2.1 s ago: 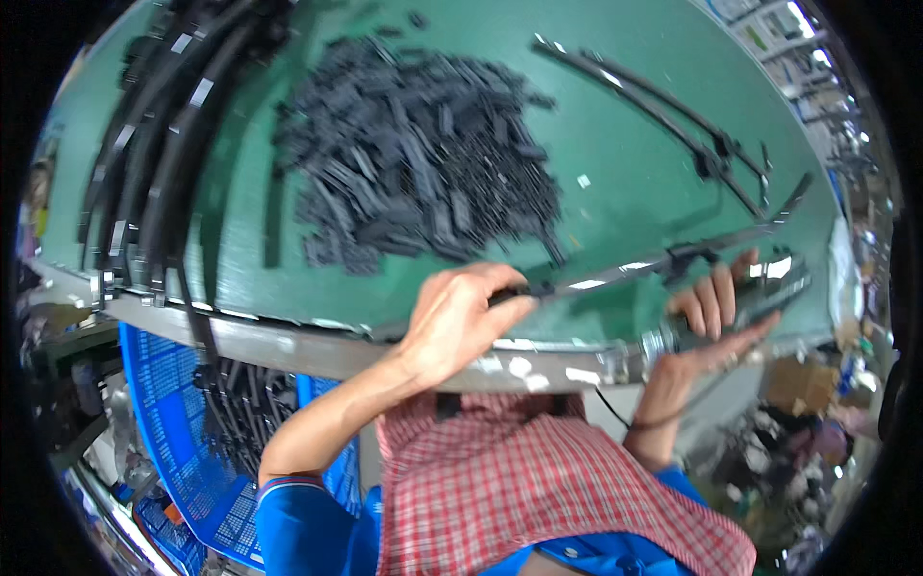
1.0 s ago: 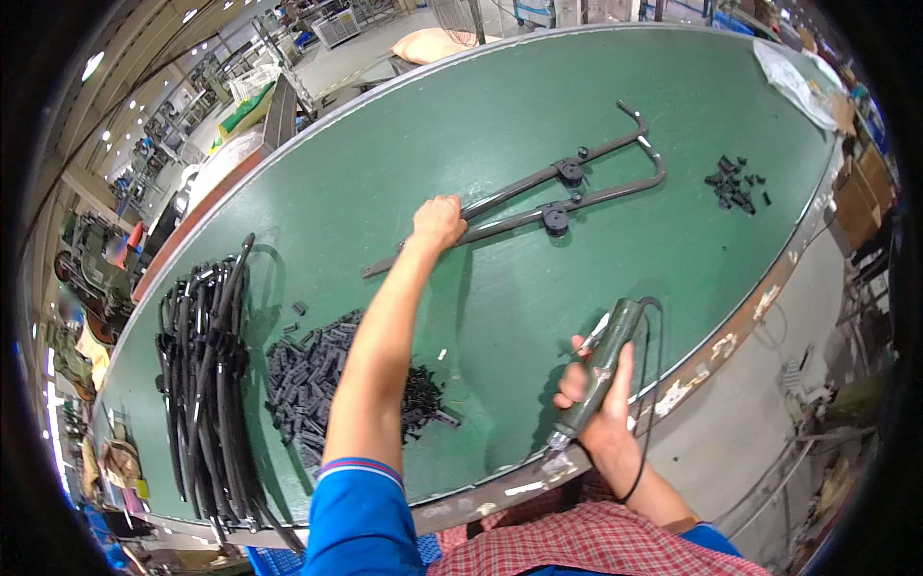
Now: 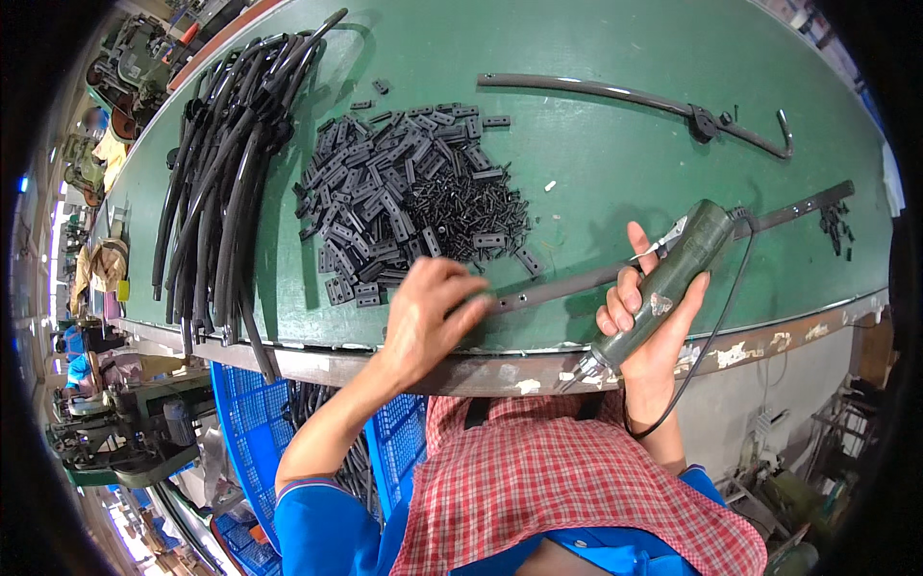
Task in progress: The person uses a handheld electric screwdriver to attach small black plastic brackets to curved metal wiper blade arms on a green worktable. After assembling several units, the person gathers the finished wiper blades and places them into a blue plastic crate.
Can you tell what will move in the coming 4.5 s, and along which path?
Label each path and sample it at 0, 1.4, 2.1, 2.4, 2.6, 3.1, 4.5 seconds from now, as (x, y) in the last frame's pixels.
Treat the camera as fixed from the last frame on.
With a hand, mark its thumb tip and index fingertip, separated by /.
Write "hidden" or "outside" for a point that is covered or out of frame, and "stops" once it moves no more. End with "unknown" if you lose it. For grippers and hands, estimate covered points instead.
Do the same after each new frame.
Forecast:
green electric screwdriver: (663, 285) (710, 245) (666, 258) (662, 260) (665, 260) (697, 302) (609, 252)
curved dark metal arm: (606, 275) (584, 283) (584, 283) (584, 283) (583, 281) (585, 281) (531, 301)
small black plastic bracket: hidden hidden hidden (461, 232) (499, 305) (519, 303) (499, 308)
small black screw: hidden (532, 259) (527, 340) (527, 349) (528, 347) (512, 301) hidden
left hand: (478, 296)/(481, 276) (516, 252)/(524, 248) (461, 171)/(443, 160) (463, 241)/(458, 219) (489, 321)/(490, 295) (510, 317)/(508, 292) (473, 313)/(469, 283)
right hand: (716, 275)/(632, 227) (799, 299)/(728, 142) (722, 244)/(661, 203) (718, 243)/(658, 207) (722, 244)/(660, 208) (773, 384)/(686, 164) (712, 311)/(586, 137)

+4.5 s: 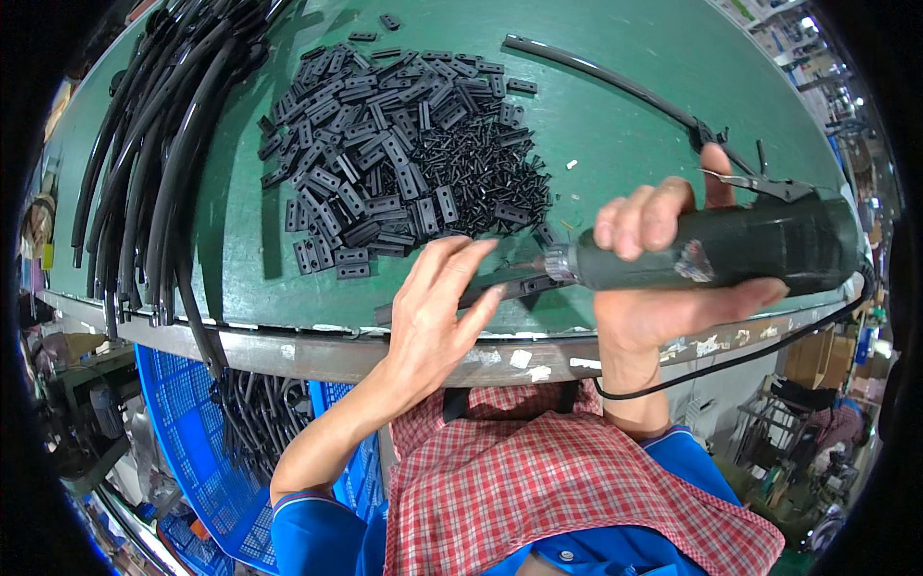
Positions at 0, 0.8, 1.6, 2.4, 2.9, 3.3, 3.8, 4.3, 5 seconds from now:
green electric screwdriver: (707, 248) (703, 254) (708, 267) (702, 289) (690, 283) (688, 284) (722, 265) (663, 273) (666, 272)
curved dark metal arm: (555, 281) (556, 281) (554, 284) (124, 43) hidden hidden hidden hidden hidden
curved dark metal arm: (642, 94) (642, 94) (642, 94) (642, 94) (642, 94) (687, 159) (613, 255) stops
left hand: (488, 290)/(490, 255) (506, 309)/(519, 273) (511, 306)/(516, 276) (127, 147)/(114, 115) (379, 14)/(382, 6) (624, 159)/(606, 151) (472, 305)/(488, 270) (534, 209)/(541, 193) (526, 206)/(525, 188)
right hand: (783, 311)/(703, 138) (794, 300)/(711, 153) (768, 302)/(633, 152) (737, 285)/(707, 243) (719, 278)/(688, 251) (715, 279)/(686, 253) (761, 265)/(717, 209) (707, 261)/(639, 217) (712, 261)/(645, 218)

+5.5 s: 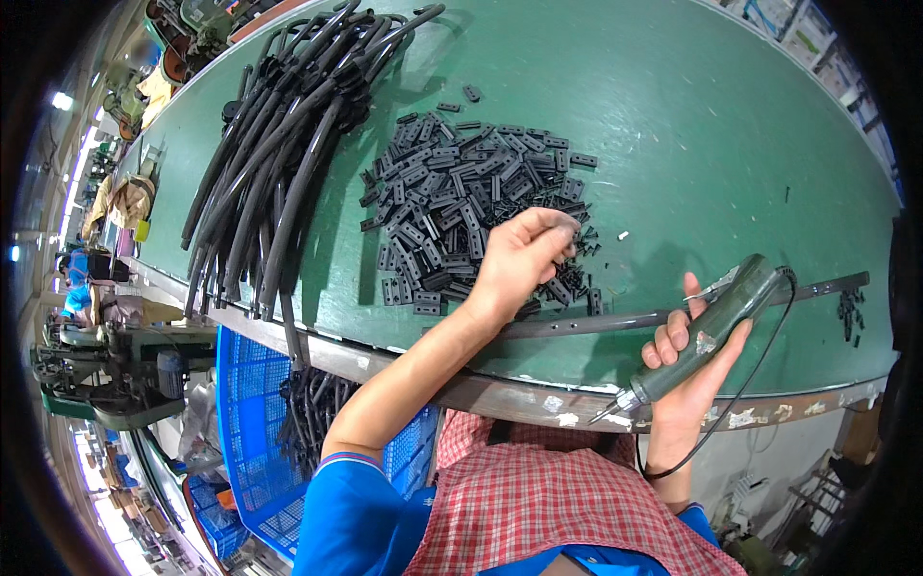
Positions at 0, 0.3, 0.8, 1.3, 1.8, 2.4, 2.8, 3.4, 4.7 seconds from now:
green electric screwdriver: (704, 331) (726, 304) (756, 336) (753, 317) (718, 321) (724, 325) (712, 325) (706, 375) (703, 311)
curved dark metal arm: (637, 320) (637, 320) (637, 320) (637, 320) (637, 320) (637, 320) (633, 329) (600, 334) (586, 339)
small black plastic bracket: hidden hidden hidden hidden hidden (573, 188) (542, 334) (566, 345) (567, 343)
small black screw: (574, 230) (583, 242) (594, 302) (595, 311) (575, 368) (578, 384) (571, 380) (555, 341) hidden
left hand: (568, 233)/(576, 226) (562, 238)/(579, 235) (586, 286)/(598, 292) (591, 297)/(608, 308) (553, 260)/(555, 252) (570, 191)/(562, 172) (542, 345)/(545, 322) (561, 358)/(560, 336) (553, 339)/(557, 324)
right hand: (752, 319)/(688, 276) (785, 298)/(715, 236) (802, 414)/(787, 241) (812, 358)/(783, 244) (760, 318)/(718, 268) (755, 319)/(710, 270) (761, 316)/(715, 269) (746, 472)/(698, 250) (793, 367)/(718, 209)

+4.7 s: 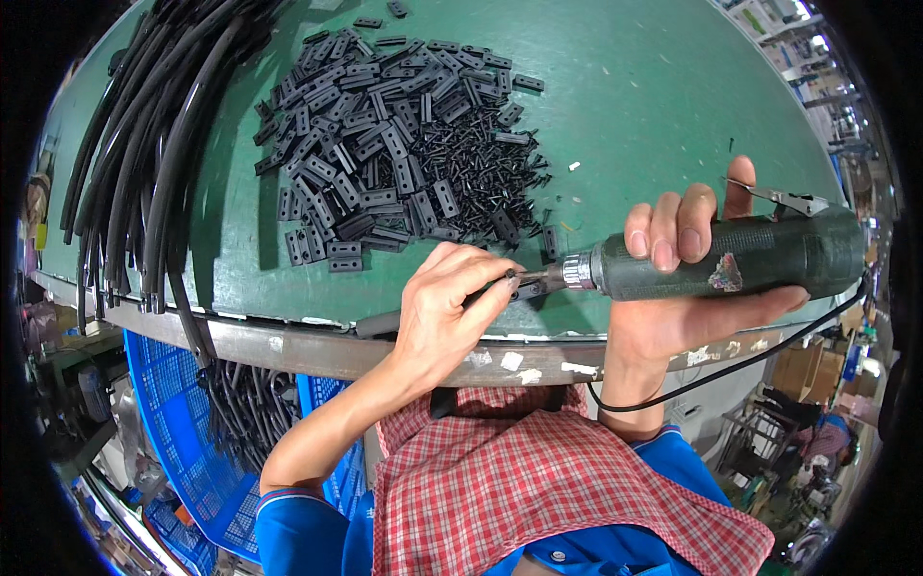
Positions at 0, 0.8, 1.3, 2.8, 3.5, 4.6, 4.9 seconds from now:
green electric screwdriver: (721, 256) (731, 278) (645, 384) (665, 261) (679, 265) stops
curved dark metal arm: (548, 285) (547, 281) (527, 291) (186, 53) hidden hidden hidden
bundle of curved dark metal arms: (147, 130) (147, 130) (147, 130) (147, 130) (147, 130) (147, 130) (130, 63)
left hand: (508, 288)/(510, 269) (509, 305)/(512, 267) (509, 313)/(508, 280) (164, 172)/(146, 161) (365, 443)/(375, 453) (58, 167)/(65, 161) (147, 87)/(141, 117)
right hand: (808, 318)/(737, 148) (799, 340)/(727, 164) (664, 357)/(600, 230) (682, 291)/(688, 236) (524, 335)/(498, 271) (234, 41)/(250, 72) (238, 60)/(245, 92)

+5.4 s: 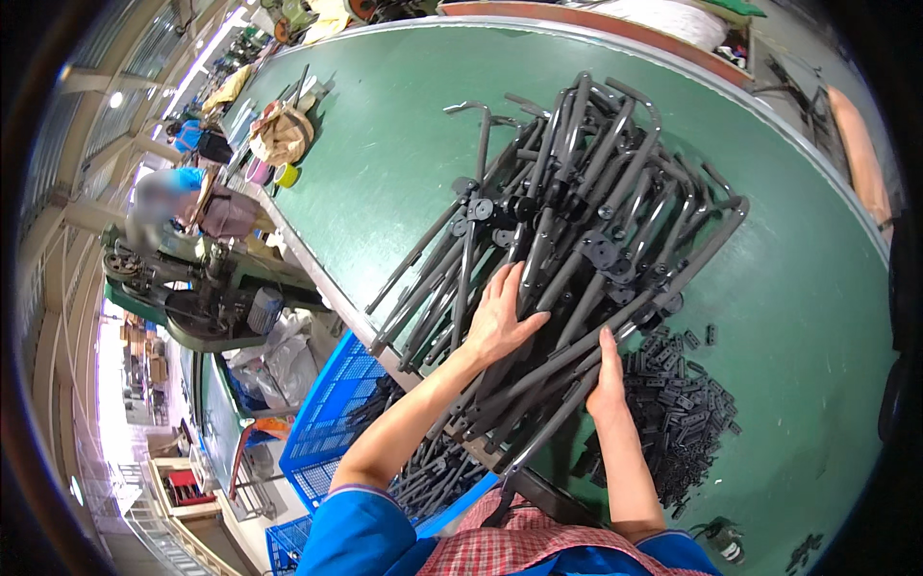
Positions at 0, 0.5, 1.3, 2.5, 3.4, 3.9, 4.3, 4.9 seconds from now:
bundle of curved dark metal arms: (555, 266) (542, 272) (580, 247) (603, 265) (483, 339) (402, 466) (429, 478) (407, 433)
left hand: (542, 316)/(515, 262) (458, 204)/(457, 221) (456, 242)/(491, 257) (487, 289)/(529, 299) (406, 388)/(439, 383) (366, 485)/(392, 482) (360, 516)/(382, 517) (380, 417)/(380, 403)
right hand: (605, 330)/(589, 329) (639, 322)/(612, 315) (602, 346)/(600, 340) (576, 451)/(579, 435) (513, 440)/(505, 428) (452, 518)/(445, 515) (426, 521)/(421, 520) (427, 464)/(436, 469)

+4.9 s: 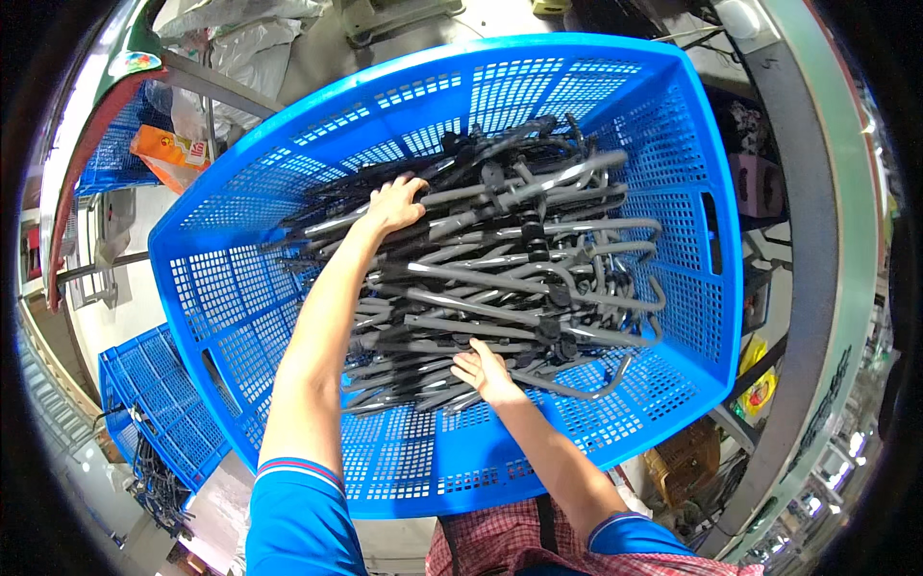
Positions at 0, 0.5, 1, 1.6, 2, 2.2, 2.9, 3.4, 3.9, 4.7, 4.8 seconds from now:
bundle of curved dark metal arms: (483, 274) (458, 290) (299, 384) stops
blue plastic crate heaped with metal arms: (162, 418) (162, 418) (162, 418) (162, 418) (162, 418) (162, 418) (175, 436) (205, 470) (259, 486) (284, 517) (285, 516)
left hand: (419, 212)/(425, 184) (413, 246)/(406, 213) (510, 503)/(504, 483) (431, 573)/(428, 566) (444, 556)/(447, 553) (413, 564)/(418, 557) (332, 561)/(335, 555) (295, 564)/(299, 550) (318, 560)/(334, 562) outside (389, 575)/outside
right hand: (473, 340)/(465, 349) (512, 351)/(509, 350) (521, 424)/(523, 412) (365, 468)/(366, 452) (231, 505)/(222, 485) (213, 492)/(196, 479) (222, 493)/(218, 490) (297, 550)/(280, 540) (294, 529)/(285, 526) outside/(366, 566) outside/(366, 560)

